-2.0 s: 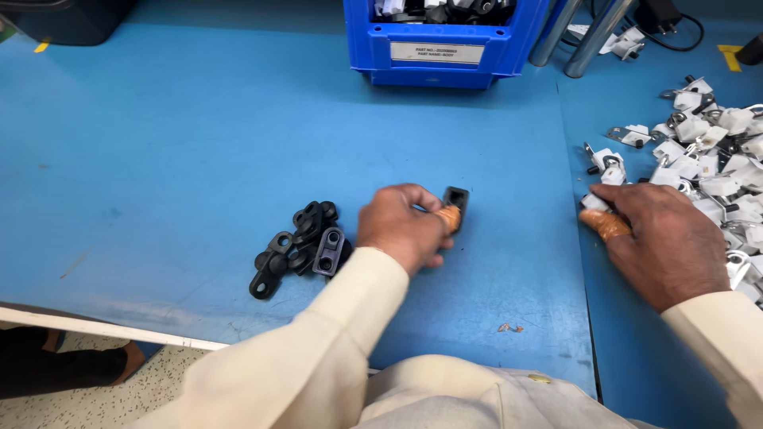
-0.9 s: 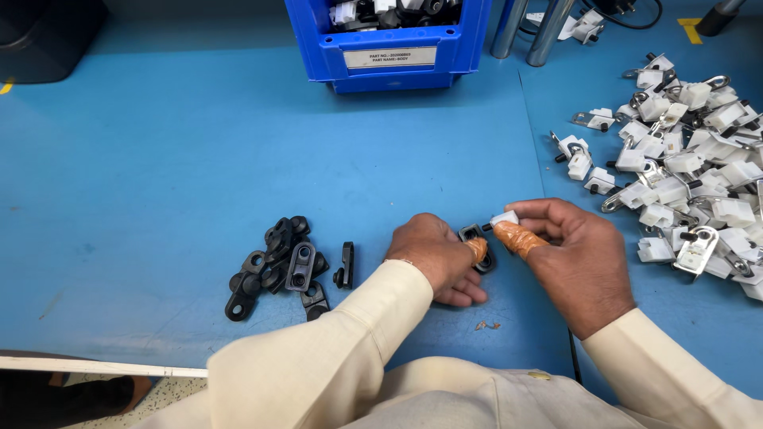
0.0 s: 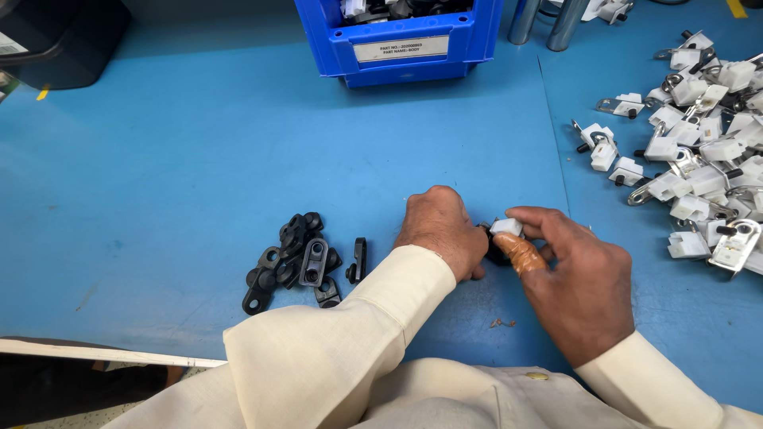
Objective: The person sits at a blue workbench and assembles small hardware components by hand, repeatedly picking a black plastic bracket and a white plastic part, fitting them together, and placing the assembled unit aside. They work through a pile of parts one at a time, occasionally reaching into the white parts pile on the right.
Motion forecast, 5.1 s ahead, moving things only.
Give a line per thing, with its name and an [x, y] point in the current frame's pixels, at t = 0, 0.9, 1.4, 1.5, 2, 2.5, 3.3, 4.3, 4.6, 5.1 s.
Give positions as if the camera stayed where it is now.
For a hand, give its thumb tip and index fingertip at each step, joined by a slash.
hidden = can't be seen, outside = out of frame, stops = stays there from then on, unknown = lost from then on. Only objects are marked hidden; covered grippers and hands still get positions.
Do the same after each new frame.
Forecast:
black plastic bracket: [494, 247] [488, 238] [485, 233] [485, 234] [490, 239] [489, 241] [477, 232] [481, 231] [480, 213] [480, 210]
white plastic part with metal plate: [505, 228] [495, 227] [492, 219] [493, 217] [491, 215] [493, 211] [480, 228] [476, 224] [475, 207] [472, 206]
left hand: [481, 233]/[472, 243] [481, 229]/[467, 224] [476, 254]/[468, 237] [478, 256]/[476, 249] [470, 237]/[477, 245] [468, 250]/[469, 235] [483, 248]/[478, 221] [485, 239]/[471, 210] [478, 229]/[470, 194] [479, 223]/[463, 194]
right hand: [507, 246]/[514, 210] [501, 241]/[492, 215] [501, 232]/[496, 205] [503, 233]/[494, 202] [511, 227]/[486, 201] [489, 218]/[486, 203] [496, 222]/[493, 220] [507, 216]/[493, 217] [507, 222]/[496, 220] [521, 212]/[504, 226]

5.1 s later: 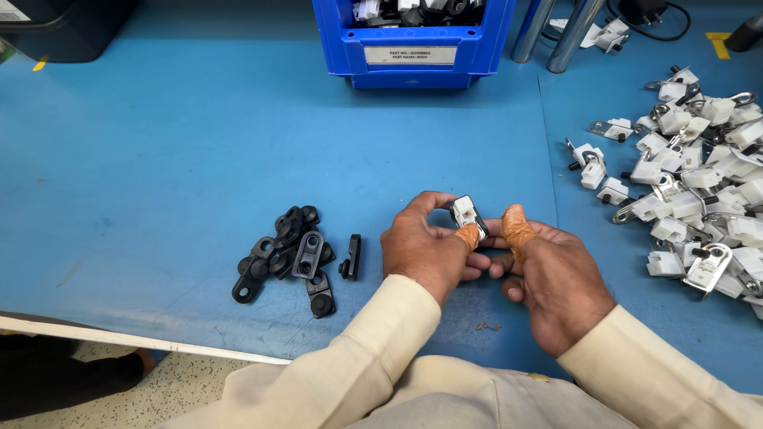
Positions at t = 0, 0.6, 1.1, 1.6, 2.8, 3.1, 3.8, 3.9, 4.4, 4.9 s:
black plastic bracket: [472, 219] [466, 217] [484, 222] [492, 222] [497, 206] [492, 209] [471, 254] [444, 126] hidden hidden
white plastic part with metal plate: [465, 214] [465, 209] [486, 222] [497, 221] [498, 208] [493, 208] [470, 241] [451, 117] hidden hidden
black plastic bracket: [288, 226] [288, 226] [288, 226] [288, 226] [288, 226] [288, 226] [288, 226] [288, 226] [288, 226] [290, 200]
white plastic part with metal plate: [584, 155] [584, 155] [584, 155] [584, 155] [584, 155] [584, 155] [584, 155] [584, 155] [584, 155] [593, 124]
left hand: [470, 232]/[457, 202] [473, 228]/[456, 206] [473, 232]/[479, 214] [481, 239]/[478, 225] [481, 221]/[485, 222] [484, 221]/[483, 218] [444, 230]/[442, 220] [401, 200]/[399, 194] [288, 226]/[278, 200] [304, 211]/[286, 194]
right hand: [511, 225]/[493, 237] [503, 221]/[493, 236] [521, 213]/[507, 227] [538, 201]/[515, 218] [517, 225]/[503, 226] [514, 223]/[504, 220] [485, 211]/[472, 219] [482, 100]/[469, 105] [529, 227]/[522, 216] [594, 131]/[599, 119]

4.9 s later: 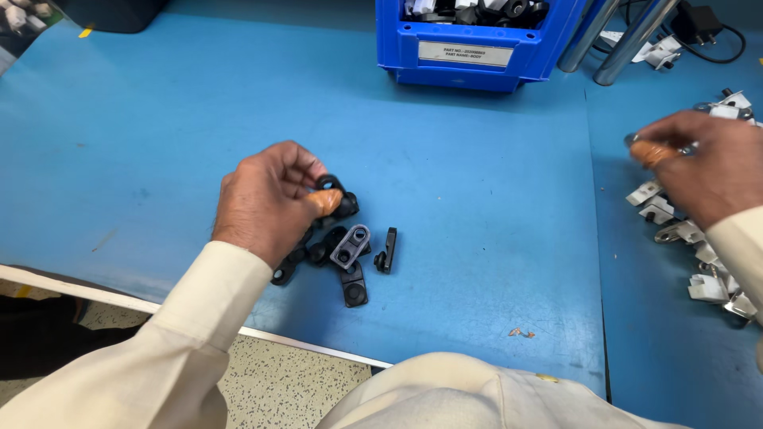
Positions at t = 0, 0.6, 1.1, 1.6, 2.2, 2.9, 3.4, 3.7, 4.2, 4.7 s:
black plastic bracket: [330, 189] [495, 240] [500, 240] [498, 257] [520, 261] [501, 251] [516, 258] [509, 251] [514, 260] [511, 262]
white plastic part with metal plate: [638, 142] [561, 220] [574, 229] [568, 233] [525, 241] [517, 250] [519, 241] [517, 237] stops
left hand: [337, 202]/[322, 183] [513, 263]/[489, 252] [497, 255]/[493, 235] [489, 249]/[477, 245] [502, 258]/[493, 248] [488, 242]/[493, 251] [495, 260]/[492, 252] [495, 267]/[495, 264] [495, 244]/[498, 257] [498, 256]/[491, 258]
right hand: [636, 149]/[642, 137] [567, 225]/[569, 216] [561, 242]/[576, 212] [560, 252]/[573, 229] [524, 256]/[531, 226] [540, 270]/[518, 233] [522, 254]/[516, 225] [531, 247]/[518, 223] [537, 247]/[513, 218] [525, 242]/[514, 232]

